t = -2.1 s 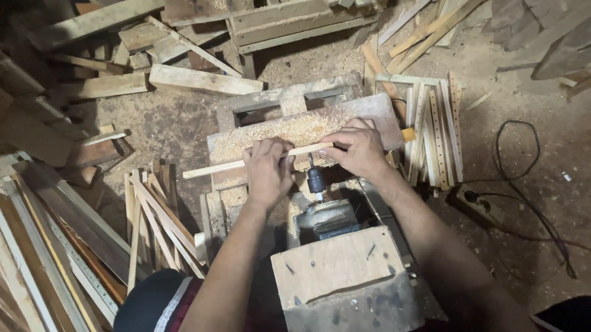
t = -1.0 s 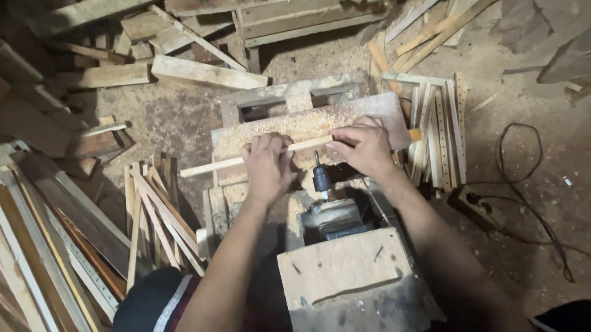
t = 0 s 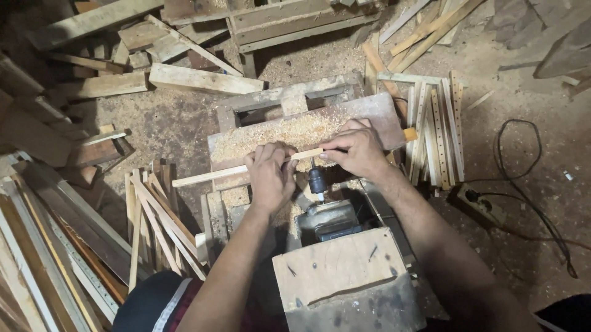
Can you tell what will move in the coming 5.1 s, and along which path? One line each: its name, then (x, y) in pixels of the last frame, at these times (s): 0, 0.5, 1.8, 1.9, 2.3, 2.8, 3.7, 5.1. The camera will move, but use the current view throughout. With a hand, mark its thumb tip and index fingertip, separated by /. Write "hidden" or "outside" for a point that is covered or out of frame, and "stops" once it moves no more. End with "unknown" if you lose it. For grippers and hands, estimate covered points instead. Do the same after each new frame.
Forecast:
thin pale wooden strip: (248, 167) (252, 158) (446, 138) hidden hidden hidden hidden hidden
thin pale wooden strip: hidden hidden hidden hidden hidden (35, 269) (51, 288) (226, 253)
left hand: (296, 161)/(293, 159) (282, 159)/(276, 150) (471, 162)/(459, 137) (468, 149)/(455, 119) (182, 190)/(178, 177) (173, 233)/(174, 232) (179, 257)/(172, 260) (227, 179)/(227, 167)
right hand: (324, 155)/(325, 147) (329, 147)/(328, 138) (437, 162)/(435, 157) (442, 155)/(440, 150) (358, 165)/(349, 138) (93, 246)/(88, 226) (118, 252)/(120, 234) (312, 159)/(306, 146)

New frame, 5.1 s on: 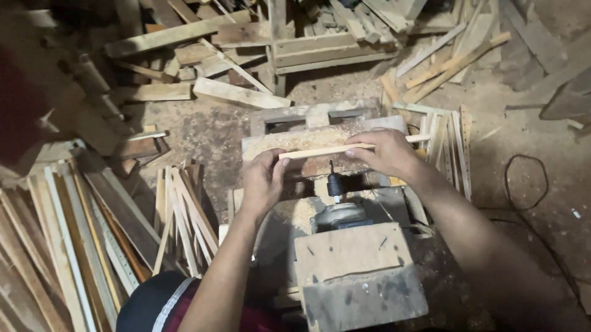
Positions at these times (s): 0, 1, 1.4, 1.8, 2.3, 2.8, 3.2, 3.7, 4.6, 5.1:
thin pale wooden strip: (351, 148) (374, 119) (371, 120) (372, 122) (372, 123) (374, 124) (373, 124) (372, 127) (377, 118) (376, 121)
left hand: (286, 162)/(286, 154) (314, 160)/(313, 156) (314, 157)/(313, 155) (315, 160)/(314, 153) (315, 161)/(315, 156) (316, 162)/(316, 158) (318, 162)/(317, 159) (319, 163)/(318, 160) (322, 161)/(324, 154) (323, 161)/(324, 156)
right hand: (352, 155)/(347, 145) (354, 155)/(356, 145) (356, 155)/(358, 144) (356, 154)/(356, 145) (357, 155)/(357, 147) stops

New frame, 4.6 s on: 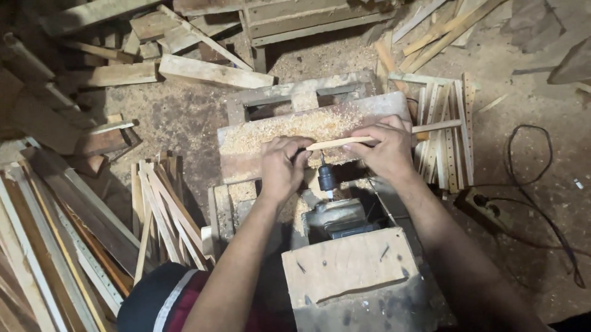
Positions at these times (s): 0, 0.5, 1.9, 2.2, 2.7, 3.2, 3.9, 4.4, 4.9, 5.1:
thin pale wooden strip: (380, 136) (382, 138) (359, 140) (360, 140) (359, 143) (349, 140) (348, 143) (346, 140) (336, 145) (337, 146)
left hand: (311, 154)/(313, 147) (312, 155)/(312, 149) (295, 156)/(294, 152) (296, 157)/(295, 154) (298, 161)/(295, 158) (297, 155)/(295, 150) (296, 157)/(294, 156) (294, 155)/(291, 151) (294, 158)/(292, 154) (294, 158)/(291, 156)

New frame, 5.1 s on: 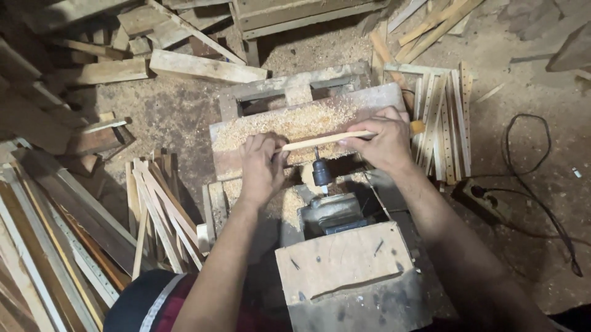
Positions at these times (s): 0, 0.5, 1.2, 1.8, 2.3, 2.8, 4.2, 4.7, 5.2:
thin pale wooden strip: (331, 139) (328, 143) (321, 139) (319, 142) (307, 138) (304, 145) (291, 144) (291, 150) (281, 144)

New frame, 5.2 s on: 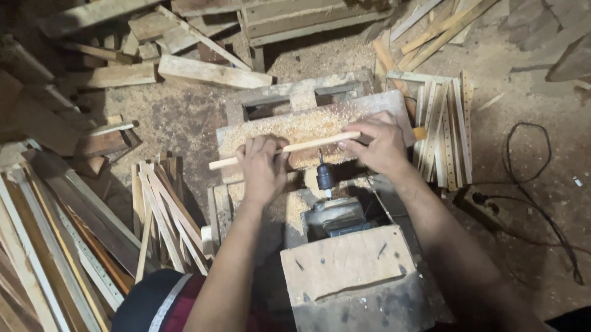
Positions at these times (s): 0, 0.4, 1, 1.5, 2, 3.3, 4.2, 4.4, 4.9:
thin pale wooden strip: (285, 149) (281, 150) (281, 154) (277, 150) (268, 152) (260, 150) (256, 159) (256, 160) (274, 141)
left hand: (290, 153)/(288, 148) (297, 154)/(294, 148) (297, 155)/(294, 153) (292, 153)/(291, 149) (296, 153)/(294, 148) (294, 151)/(294, 143) (302, 152)/(300, 151) (302, 157)/(300, 155) (288, 147)/(288, 140)
right hand: (345, 144)/(348, 129) (341, 146)/(342, 135) (341, 148)/(343, 139) (344, 145)/(345, 134) (338, 147)/(338, 136) (336, 144)/(336, 135) (332, 149)/(333, 141) (334, 151)/(335, 144) (340, 148)/(340, 123)

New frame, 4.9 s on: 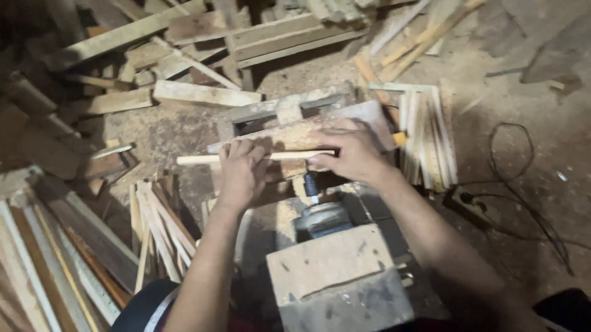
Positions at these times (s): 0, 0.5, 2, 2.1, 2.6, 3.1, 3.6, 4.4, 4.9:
thin pale wooden strip: (256, 157) (428, 108) hidden hidden hidden hidden hidden hidden hidden
thin whitish wooden strip: hidden hidden hidden hidden (139, 227) (121, 161) (331, 144) (331, 121) (346, 135)
left hand: (270, 161)/(270, 154) (426, 143)/(433, 111) (133, 253)/(131, 253) (138, 263)/(137, 264) (160, 261)/(167, 261) (194, 225)/(194, 219) (243, 170)/(231, 152) (268, 146)/(267, 143) (278, 159)/(279, 152)
right hand: (317, 159)/(315, 136) (424, 144)/(429, 140) (105, 246)/(94, 218) (101, 258)/(95, 232) (139, 254)/(145, 231) (129, 168)/(122, 154) (323, 145)/(313, 139) (327, 124)/(319, 122) (311, 151)/(316, 140)

